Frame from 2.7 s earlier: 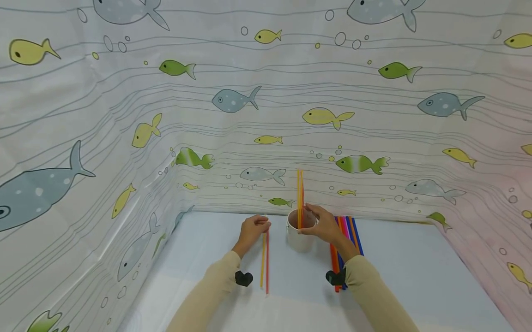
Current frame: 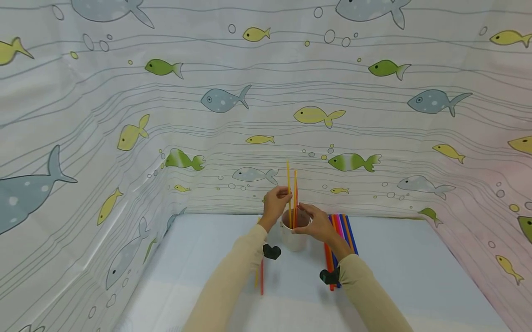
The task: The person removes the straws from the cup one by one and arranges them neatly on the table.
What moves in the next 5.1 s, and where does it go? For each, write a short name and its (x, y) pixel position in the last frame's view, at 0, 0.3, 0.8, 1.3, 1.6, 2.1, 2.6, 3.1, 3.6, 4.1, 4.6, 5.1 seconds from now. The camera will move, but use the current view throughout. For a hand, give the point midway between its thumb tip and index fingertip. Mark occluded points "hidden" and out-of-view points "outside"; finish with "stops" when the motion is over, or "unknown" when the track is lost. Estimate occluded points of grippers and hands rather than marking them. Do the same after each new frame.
yellow straw: (289, 197) (288, 185) (275, 180) (261, 189) (258, 200) (251, 220) (251, 234) (251, 244) (251, 246) (252, 246) stops
left hand: (286, 192) (284, 181) (271, 172) (256, 183) (252, 194) (248, 211) (247, 227) (248, 235) (248, 237) (249, 237) (247, 237) (254, 224)

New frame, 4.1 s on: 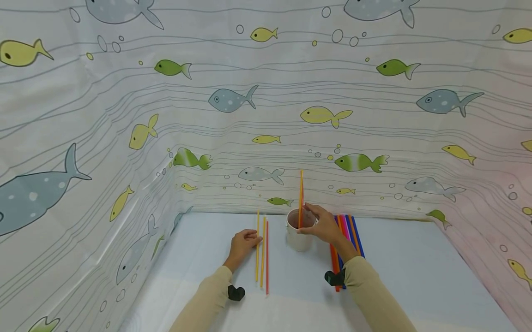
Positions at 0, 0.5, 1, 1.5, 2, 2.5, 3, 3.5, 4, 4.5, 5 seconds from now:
yellow straw: (301, 203) (301, 203) (301, 203) (301, 203) (301, 203) (301, 203) (301, 202) (297, 196) (293, 185) (277, 185) (261, 211)
left hand: (254, 236) (253, 236) (260, 223) (280, 205) (293, 201) (298, 201) (298, 200) (293, 194) (288, 179) (273, 174) (256, 204)

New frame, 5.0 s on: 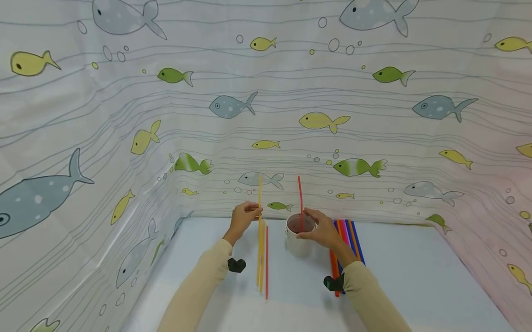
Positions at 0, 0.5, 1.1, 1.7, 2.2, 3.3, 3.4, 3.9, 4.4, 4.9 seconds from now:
yellow straw: (260, 216) (256, 236) (253, 246) (253, 248) stops
left hand: (256, 209) (252, 228) (251, 236) (249, 238) (246, 238) (274, 209) (278, 207) (291, 203) (298, 204) (297, 203)

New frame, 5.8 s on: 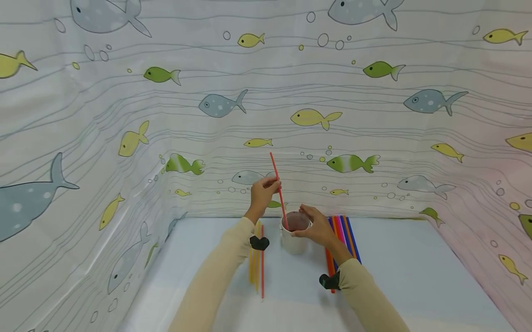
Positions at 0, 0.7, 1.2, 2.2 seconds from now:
red straw: (279, 190) (260, 200) (249, 223) (244, 244)
left hand: (275, 180) (255, 189) (245, 210) (241, 231)

